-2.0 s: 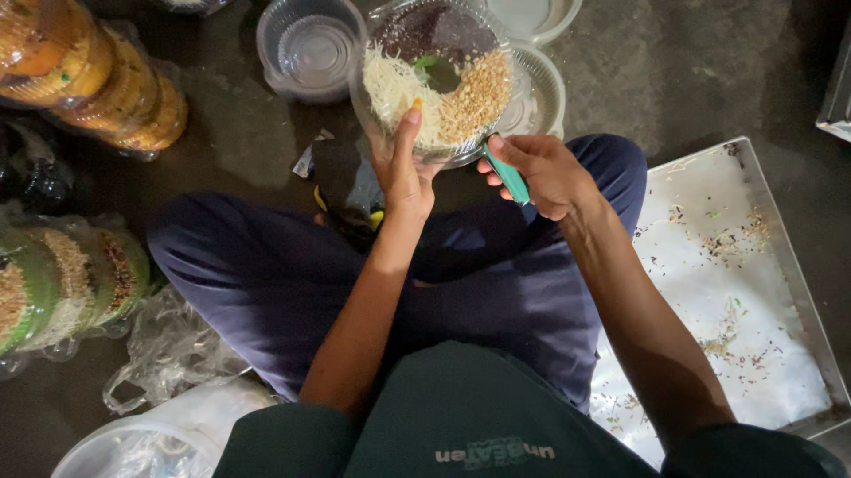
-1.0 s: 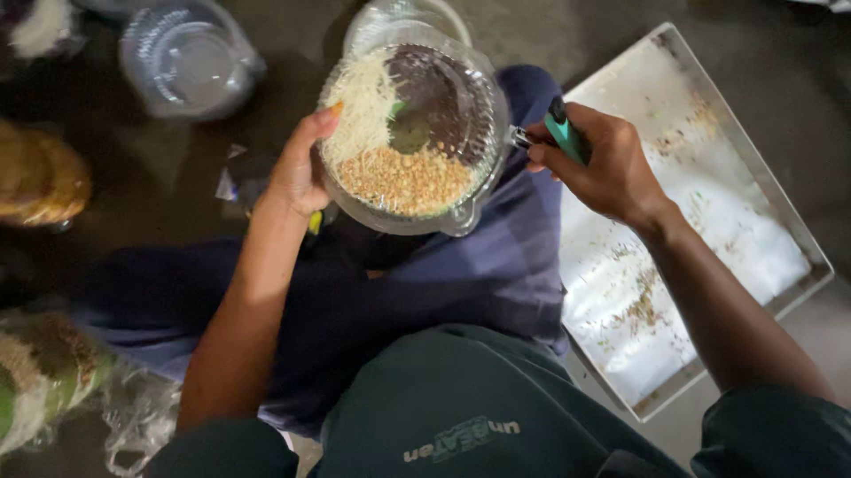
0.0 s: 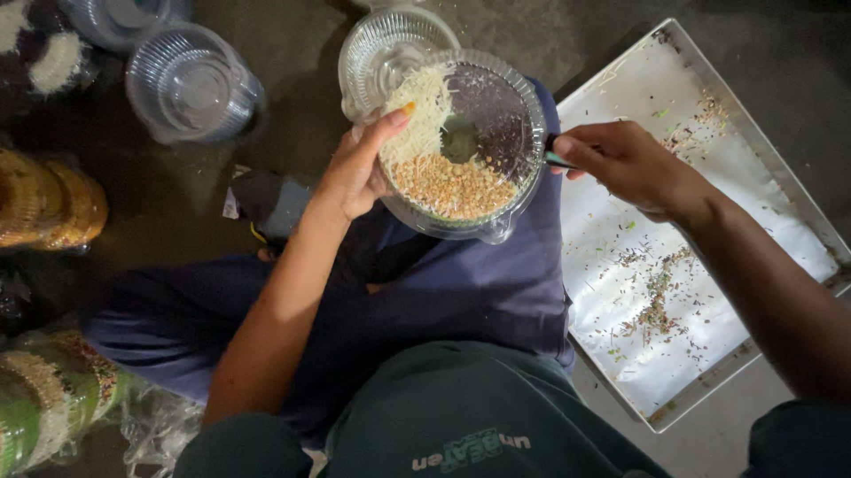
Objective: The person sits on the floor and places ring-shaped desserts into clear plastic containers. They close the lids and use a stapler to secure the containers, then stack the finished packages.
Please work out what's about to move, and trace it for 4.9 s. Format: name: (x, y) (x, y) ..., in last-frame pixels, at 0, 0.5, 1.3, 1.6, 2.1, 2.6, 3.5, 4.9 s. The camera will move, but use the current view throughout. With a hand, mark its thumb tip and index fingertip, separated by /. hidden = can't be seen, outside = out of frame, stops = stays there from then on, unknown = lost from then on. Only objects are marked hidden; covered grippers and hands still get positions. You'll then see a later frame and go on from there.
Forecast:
clear container with green ring cake topped with cheese, nuts and chocolate: (460, 143) (461, 146) (451, 147) (436, 250) (433, 295) (431, 298) (331, 263) outside
teal stapler: (557, 158) (551, 161) (624, 150) (572, 156) (506, 217) (500, 214) hidden (353, 168)
left hand: (398, 119)/(415, 111) (407, 126)/(417, 113) (386, 108)/(407, 110) (406, 199)/(446, 180) (425, 256)/(466, 234) (420, 250)/(435, 239) (242, 241)/(283, 221) outside
right hand: (561, 146)/(549, 153) (547, 152)/(544, 163) (608, 168)/(597, 154) (566, 177)/(565, 159) (507, 234)/(491, 213) (483, 245)/(475, 229) (359, 150)/(356, 123) outside

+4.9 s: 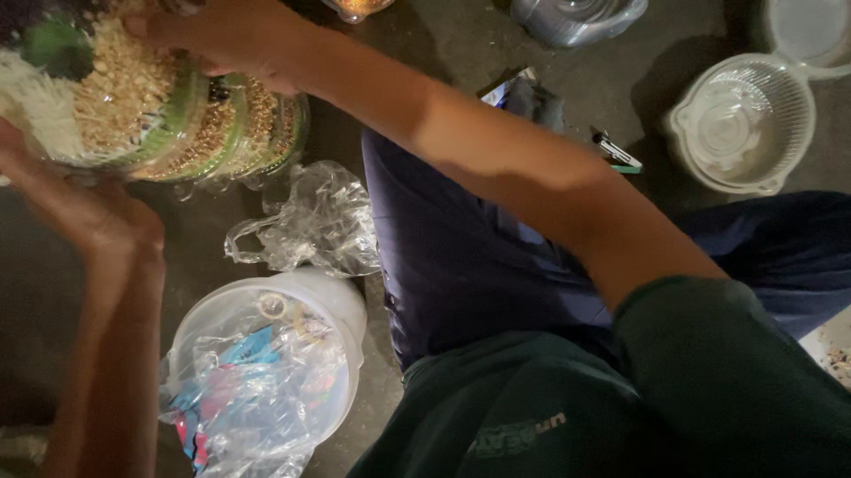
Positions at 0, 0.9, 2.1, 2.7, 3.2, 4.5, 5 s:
paper-lined metal tray with crumbs: (832, 352) (832, 352) (832, 352) outside outside hidden hidden
left hand: (9, 164)/(17, 92) (30, 154)/(35, 107) (515, 156)/outside (727, 201)/(816, 54) (694, 144)/(738, 9) (506, 109)/(471, 48) (482, 103)/(441, 54)
right hand: (138, 38)/(146, 17) (140, 27)/(144, 19) outside outside outside (815, 425)/(825, 438) outside

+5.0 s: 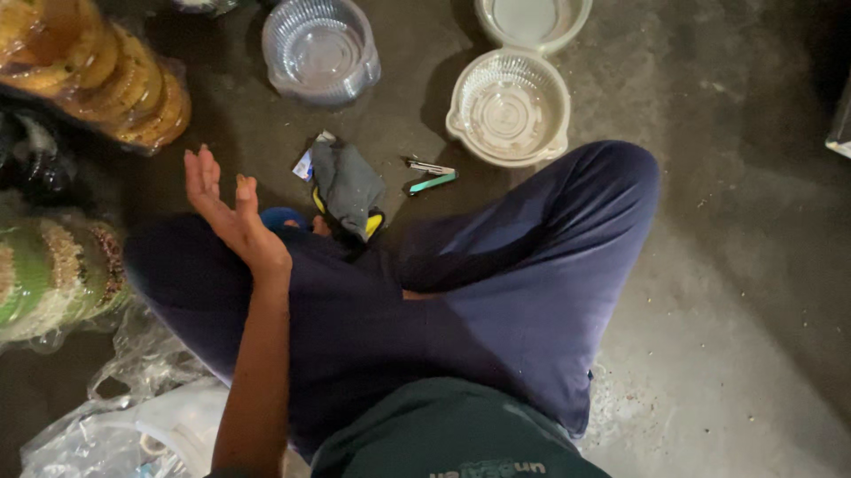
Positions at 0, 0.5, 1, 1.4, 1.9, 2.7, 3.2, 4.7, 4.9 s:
gray and yellow cloth: (347, 189) (347, 189) (347, 189) (347, 189) (332, 178) (293, 151) (338, 185) (478, 93) (437, 131)
whitish clear open clamshell containers: (509, 108) (509, 108) (509, 108) (509, 108) (509, 108) (509, 108) (509, 108) outside outside
left hand: (244, 183)/(192, 158) (242, 184)/(183, 160) (284, 182)/(209, 152) (463, 175)/(476, 128) (352, 77)/(325, 14) (275, 108)/(313, 90) (291, 123)/(337, 106) outside outside
right hand: (738, 420)/(761, 435) (757, 419)/(787, 439) (791, 249)/outside (728, 235)/(776, 226) (329, 204)/(308, 171) (342, 238)/(341, 166) (354, 196)/(363, 140) (479, 90)/(470, 51) (447, 126)/(435, 87)

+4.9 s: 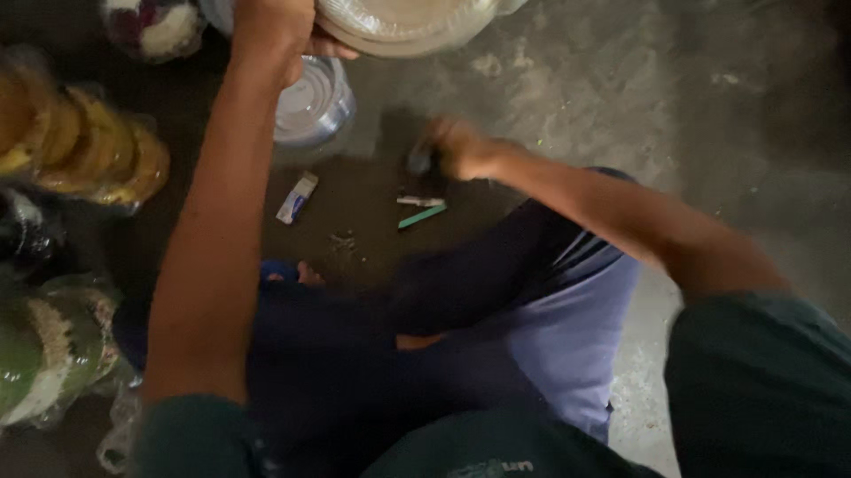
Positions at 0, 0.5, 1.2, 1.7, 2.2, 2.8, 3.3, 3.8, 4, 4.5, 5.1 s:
gray and yellow cloth: (425, 153) (426, 148) (416, 189) (407, 227) (389, 238) stops
whitish clear open clamshell containers: (406, 13) (404, 51) (402, 17) (441, 88) (433, 142) stops
metal tray of ring cakes: hidden hidden hidden (795, 468) outside outside outside (759, 442) (754, 405) (750, 394) (751, 390)
left hand: outside (317, 7)/(338, 28) (325, 23)/(328, 15) (389, 110)/(387, 98) (393, 155)/(380, 153) (385, 158)/(365, 141) (396, 158)/(381, 139) (395, 165)/(374, 138) (388, 169)/(362, 141) (371, 181)/(355, 161) (369, 183)/(361, 167)
right hand: (435, 148)/(418, 107) (436, 203)/(418, 169) (476, 51)/(483, 27) (404, 270)/(373, 243) (774, 358)/(778, 365) (704, 429)/(702, 455) (694, 420)/(704, 431) (717, 308)/(725, 314) (710, 263)/(722, 264) (818, 441)/(834, 413) outside

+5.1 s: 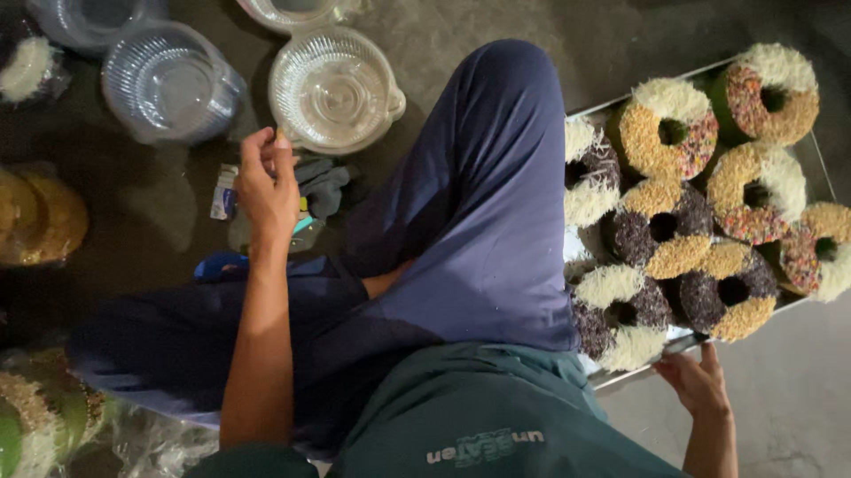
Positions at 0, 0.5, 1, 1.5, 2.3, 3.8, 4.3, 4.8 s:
metal tray of ring cakes: (698, 219) (693, 159) stops
chocolate and cheese ring cake: (582, 173) (582, 173) (582, 173) (632, 81) (661, 44) (705, 10) (696, 33) (691, 34)
left hand: (283, 140)/(272, 131) (309, 143)/(297, 137) (577, 138)/(577, 122) outside (520, 78)/(508, 101) (547, 70)/(585, 74) (543, 77)/(592, 87) (538, 76)/(589, 80)
right hand: (670, 346)/(686, 327) (686, 282)/(710, 252) (763, 261)/(778, 252) (547, 175)/(569, 84) (552, 149)/(602, 59) outside/(676, 36) (673, 79)/(651, 86) (668, 99)/(644, 120)

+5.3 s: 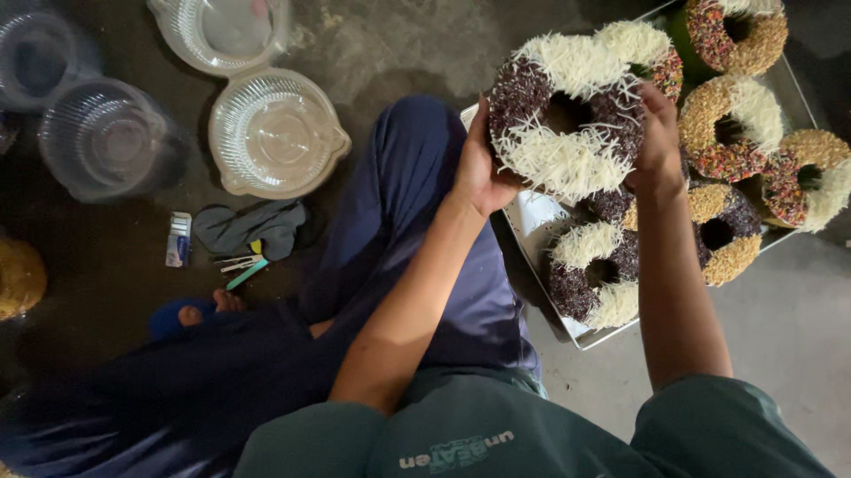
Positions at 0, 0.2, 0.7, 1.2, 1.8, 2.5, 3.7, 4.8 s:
whitish clear open clamshell containers: (277, 133) (277, 133) (277, 133) (277, 133) (277, 133) (277, 133) (273, 138) (249, 145)
chocolate and cheese ring cake: (566, 116) (560, 102) (532, 71) (254, 70) (268, 124) (261, 129) (266, 128) (246, 136)
left hand: (484, 100)/(533, 102) (474, 89)/(521, 91) (439, 56)/(491, 55) (162, 72)/(233, 47) (169, 138)/(247, 122) (152, 107)/(170, 93) (181, 42)/(217, 92) (329, 154)/(341, 117)
right hand: (642, 97)/(635, 88) (647, 100)/(639, 97) (646, 30)/(639, 36) outside/(317, 7) (302, 25)/(322, 74) (312, 51)/(340, 63) (335, 92)/(356, 96) (571, 111)/(565, 110)

